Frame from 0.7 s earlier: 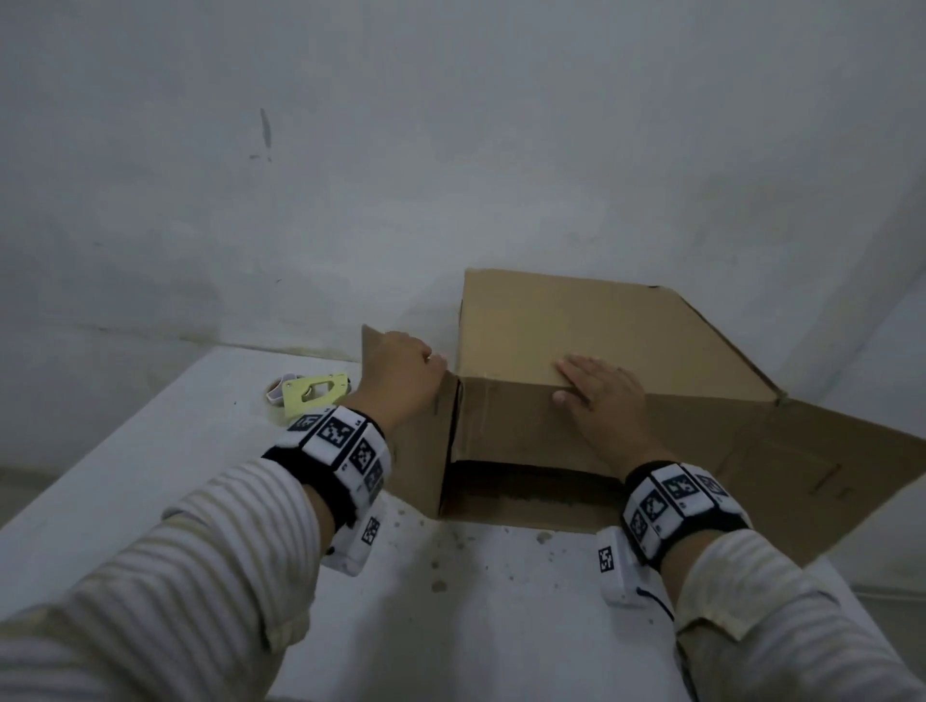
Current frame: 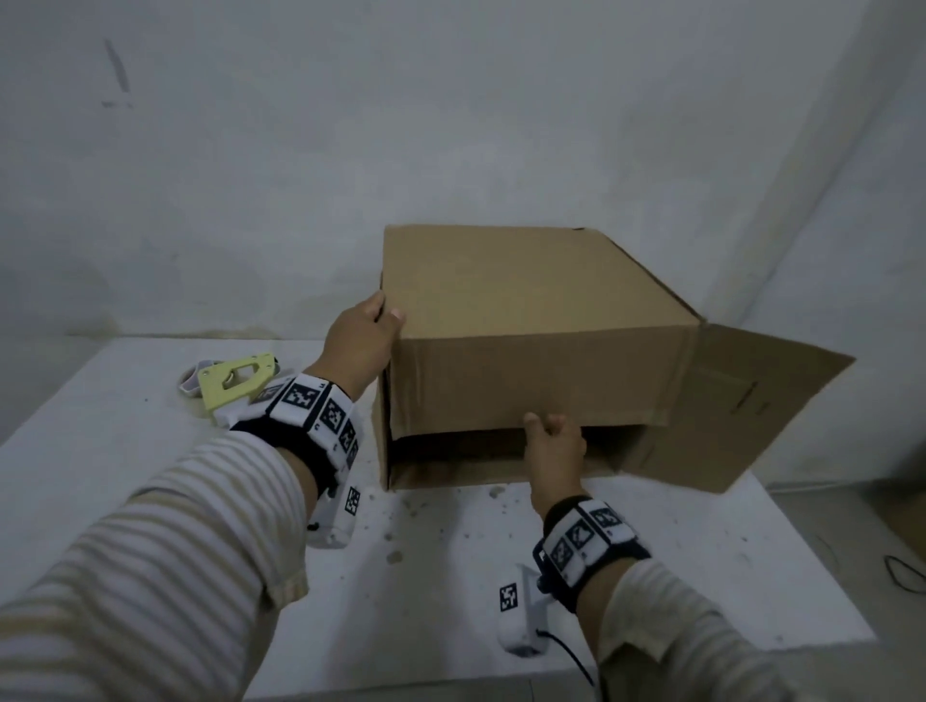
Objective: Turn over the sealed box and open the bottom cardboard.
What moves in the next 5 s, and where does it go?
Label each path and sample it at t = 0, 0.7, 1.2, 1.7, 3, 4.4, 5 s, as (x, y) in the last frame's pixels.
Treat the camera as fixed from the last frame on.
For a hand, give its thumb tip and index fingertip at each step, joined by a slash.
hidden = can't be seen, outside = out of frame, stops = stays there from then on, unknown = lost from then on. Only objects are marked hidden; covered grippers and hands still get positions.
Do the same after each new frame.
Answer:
brown cardboard box: (532, 359) (552, 362) (544, 353) (540, 344) (542, 351) (528, 394) (553, 390)
left hand: (398, 303)/(380, 290) (399, 305)/(380, 289) (399, 309)/(409, 289) (444, 336)/(420, 313) (382, 254)/(388, 201) (367, 318)/(368, 262) (450, 402)/(395, 338)
right hand: (530, 415)/(542, 418) (608, 415)/(620, 429) (561, 286)/(591, 238) (533, 327)/(535, 307) (719, 273)/(713, 233) (691, 372)/(675, 343) (663, 423)/(692, 415)

